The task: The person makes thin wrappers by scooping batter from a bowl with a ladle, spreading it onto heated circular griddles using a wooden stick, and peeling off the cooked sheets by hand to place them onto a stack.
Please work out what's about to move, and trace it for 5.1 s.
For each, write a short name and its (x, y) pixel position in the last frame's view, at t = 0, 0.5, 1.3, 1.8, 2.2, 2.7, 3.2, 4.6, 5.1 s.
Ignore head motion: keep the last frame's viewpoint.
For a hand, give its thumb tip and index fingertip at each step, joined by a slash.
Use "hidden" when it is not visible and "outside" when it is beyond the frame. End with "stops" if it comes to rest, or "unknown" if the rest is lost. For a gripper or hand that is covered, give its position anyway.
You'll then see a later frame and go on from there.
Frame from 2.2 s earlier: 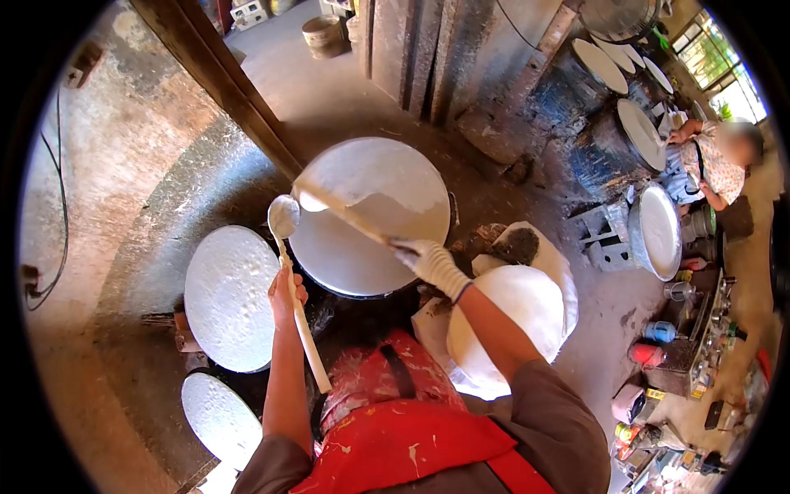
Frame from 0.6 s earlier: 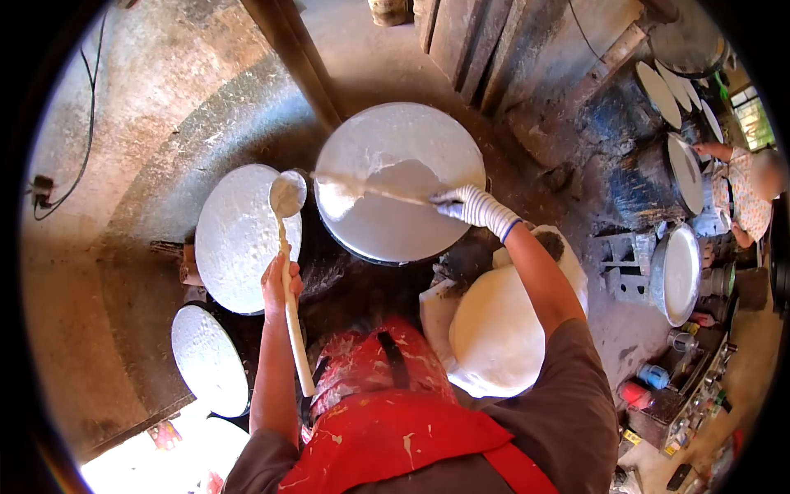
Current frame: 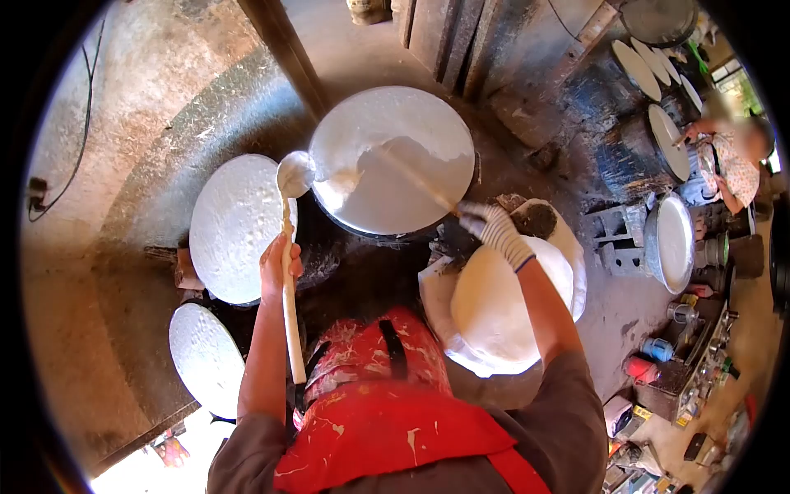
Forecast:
metal ladle with long white handle: (289, 257) (246, 295) (257, 316) (287, 307) (319, 306) (334, 303) (338, 305) (304, 316) (290, 322)
flat wooden spreading stick: (422, 182) (312, 196) (384, 237) (418, 246) (427, 239) (472, 206) (451, 228) (474, 195) (463, 195)
left hand: (281, 236)/(292, 231) (236, 279)/(252, 268) (250, 297)/(266, 289) (280, 286)/(297, 278) (311, 285)/(327, 275) (327, 285)/(342, 273) (328, 287)/(345, 273) (293, 303)/(311, 288) (279, 311)/(297, 295)
right hand: (463, 222)/(458, 210) (312, 232)/(312, 230) (381, 294)/(374, 292) (438, 292)/(430, 304) (469, 274)/(459, 291) (502, 239)/(497, 255) (506, 256)/(499, 269) (465, 237)/(469, 221) (459, 232)/(462, 222)

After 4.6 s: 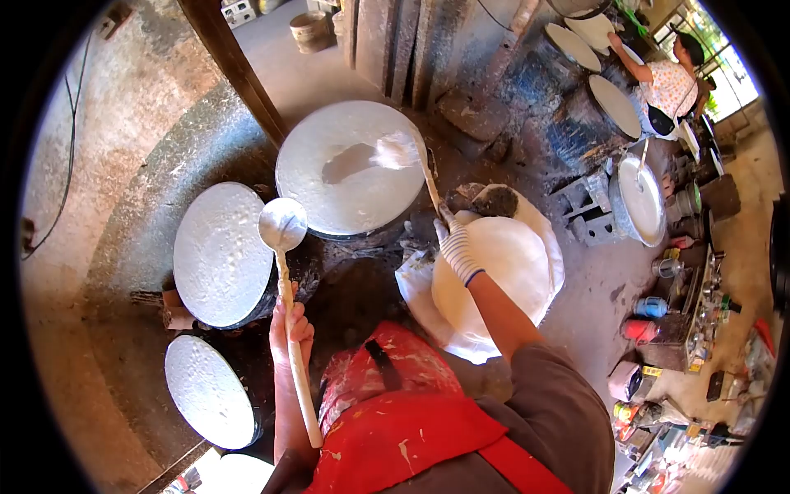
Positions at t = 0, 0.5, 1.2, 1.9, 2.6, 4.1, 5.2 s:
metal ladle with long white handle: (290, 312) (278, 321) (274, 326) (282, 311) (310, 253) (303, 489) outside
flat wooden spreading stick: (430, 183) (420, 186) (380, 192) (385, 198) (405, 192) (288, 484) outside
left hand: (278, 301)/(293, 285) (266, 310)/(281, 294) (261, 317)/(275, 300) (269, 300)/(284, 283) (307, 221)/(315, 223) outside/(298, 479) outside
right hand: (429, 222)/(430, 208) (423, 220)/(425, 210) (386, 222)/(388, 204) (394, 228)/(394, 218) (434, 227)/(428, 223) (328, 479)/(339, 475) outside

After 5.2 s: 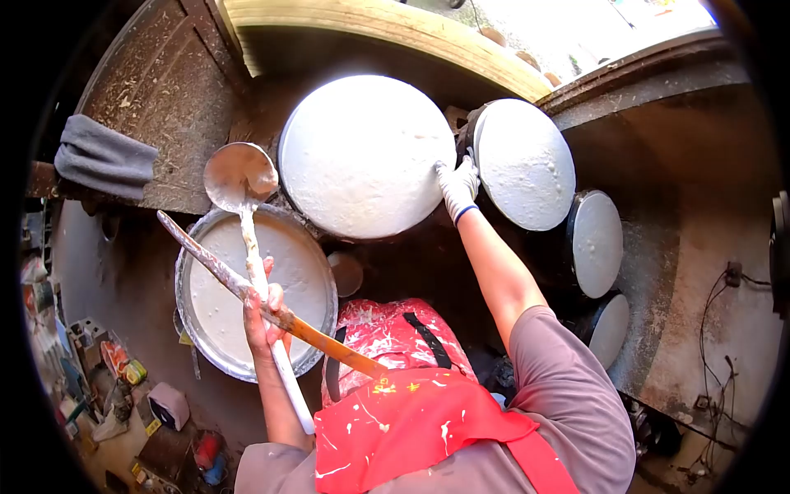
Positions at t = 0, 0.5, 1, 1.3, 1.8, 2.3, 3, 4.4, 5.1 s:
metal ladle with long white handle: (258, 278) (257, 266) (214, 255) (331, 267) (515, 345) (510, 359) (284, 338) (259, 390) (425, 250)
flat wooden spreading stick: (269, 309) (270, 301) (236, 303) (331, 314) (488, 366) (489, 376) (350, 334) (289, 335) (477, 235)
thin round cooked wrapper: (367, 156) (364, 154) (403, 147) (525, 299) (531, 452) (483, 426) hidden hidden hidden
left hand: (248, 291)/(267, 263) (248, 278)/(264, 251) (205, 277)/(229, 234) (317, 279)/(346, 249) (513, 343)/(521, 342) (515, 356)/(517, 356) (281, 319)/(290, 317) (252, 385)/(260, 373) (432, 228)/(435, 213)
right hand: (438, 164)/(463, 156) (438, 147)/(444, 142) (460, 169)/(457, 156) (538, 326)/(538, 315) (499, 454)/(505, 447) (437, 401)/(450, 400) (379, 398)/(377, 380) (389, 397)/(377, 383) (497, 313)/(505, 293)

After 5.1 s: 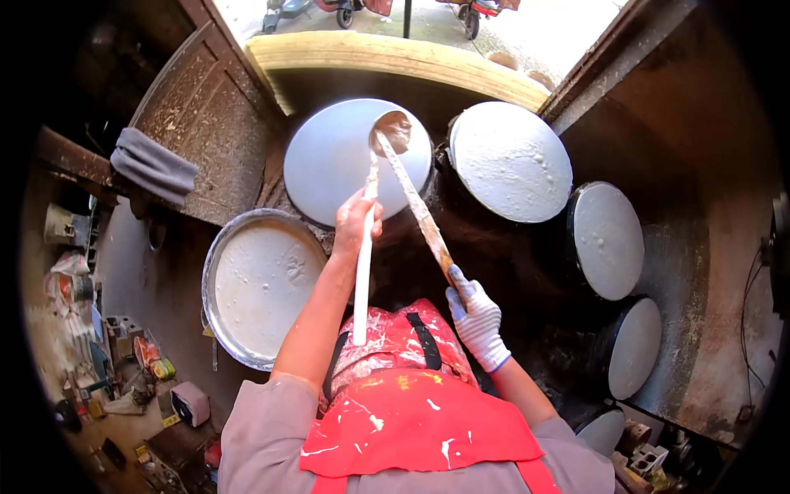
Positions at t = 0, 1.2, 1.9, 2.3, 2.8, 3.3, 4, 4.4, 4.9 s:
metal ladle with long white handle: (368, 222) (352, 148) (312, 170) (299, 177) (301, 187) (306, 198) (302, 218) (289, 236) (283, 258)
flat wooden spreading stick: (417, 206) (412, 182) (369, 137) (383, 146) (374, 136) (365, 133) (372, 125) (348, 168) (352, 152)
left hand: (369, 199)/(377, 189) (358, 153)/(357, 128) (317, 163)/(310, 144) (304, 169)/(296, 152) (306, 176)/(298, 161) (310, 181)/(302, 170) (294, 198)/(296, 197) (273, 215)/(281, 217) (268, 239)/(277, 238)
right hand: (454, 294)/(456, 268) (394, 235)/(407, 223) (363, 185)/(373, 176) (379, 192)/(387, 182) (382, 182)/(387, 174) (391, 174)/(390, 166) (410, 155)/(404, 150) (406, 170)/(398, 165) (414, 154)/(405, 150)

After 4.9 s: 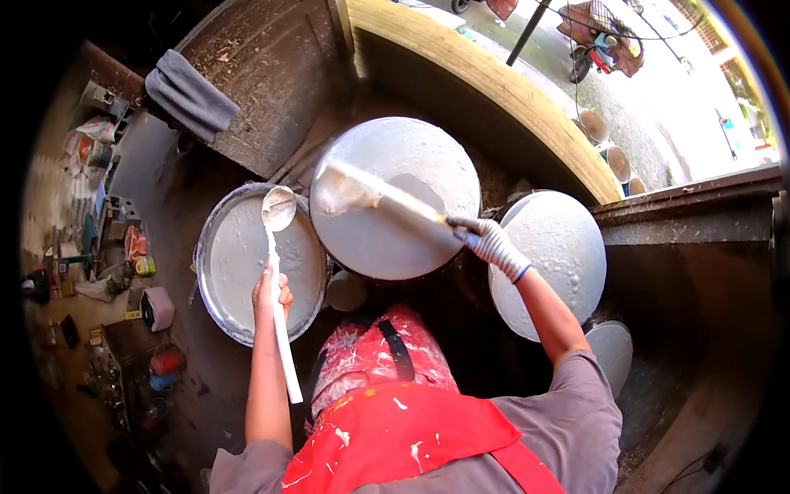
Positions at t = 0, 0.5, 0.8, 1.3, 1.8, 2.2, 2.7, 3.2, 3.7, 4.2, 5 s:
metal ladle with long white handle: (276, 287) (273, 299) (275, 302) (288, 318) (227, 314) (238, 327) (255, 331) (295, 339) (315, 340) (314, 339) (297, 334)
flat wooden spreading stick: (393, 194) (374, 234) (371, 218) (416, 242) (314, 251) (366, 291) (361, 280) (390, 296) (458, 266) (418, 303) (450, 231)
left hand: (268, 262)/(278, 260) (264, 276)/(273, 272) (269, 278)/(277, 278) (294, 310)/(301, 300) (222, 302)/(234, 290) (232, 314)/(244, 306) (251, 319)/(262, 311) (291, 324)/(307, 314) (310, 328)/(326, 315) (309, 323)/(327, 310) unknown
right hand: (455, 230)/(448, 218) (445, 235)/(437, 226) (439, 237)/(430, 228) (458, 301)/(456, 287) (311, 297)/(318, 283) (368, 337)/(362, 333) (371, 331)/(365, 334) (435, 333)/(428, 341) (482, 314)/(475, 325) (462, 340)/(455, 348) (451, 293)/(463, 269)

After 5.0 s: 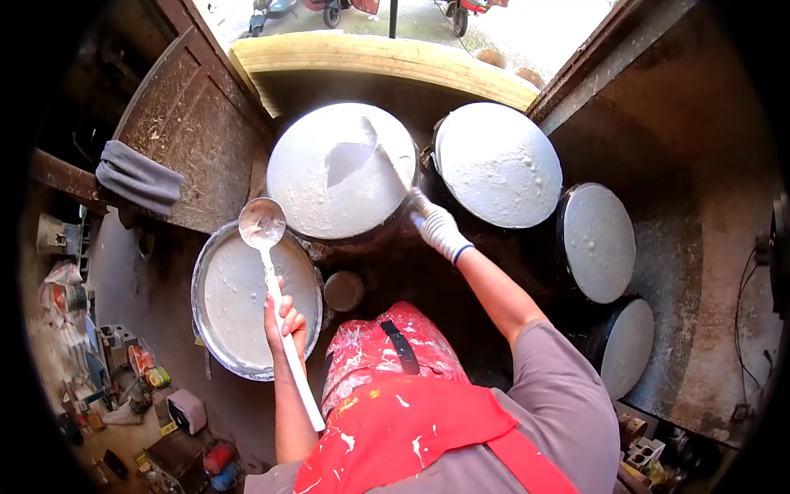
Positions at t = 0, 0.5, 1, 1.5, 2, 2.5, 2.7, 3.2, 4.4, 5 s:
metal ladle with long white handle: (298, 302) (287, 303) (283, 308) (289, 302) (294, 282) (307, 255) (326, 265) (244, 365) (260, 355) (268, 346)
flat wooden spreading stick: (393, 163) (395, 174) (400, 176) (350, 190) (373, 161) (395, 183) (387, 237) (286, 258) (342, 327) (363, 342)
right hand: (421, 214)/(421, 190) (412, 211)/(412, 197) (420, 225)/(422, 209) (391, 225)/(387, 211) (411, 202)/(407, 191) (440, 219)/(431, 216) (410, 251)/(399, 252) (345, 306)/(330, 281) (346, 343)/(347, 338) (380, 381)/(378, 377)

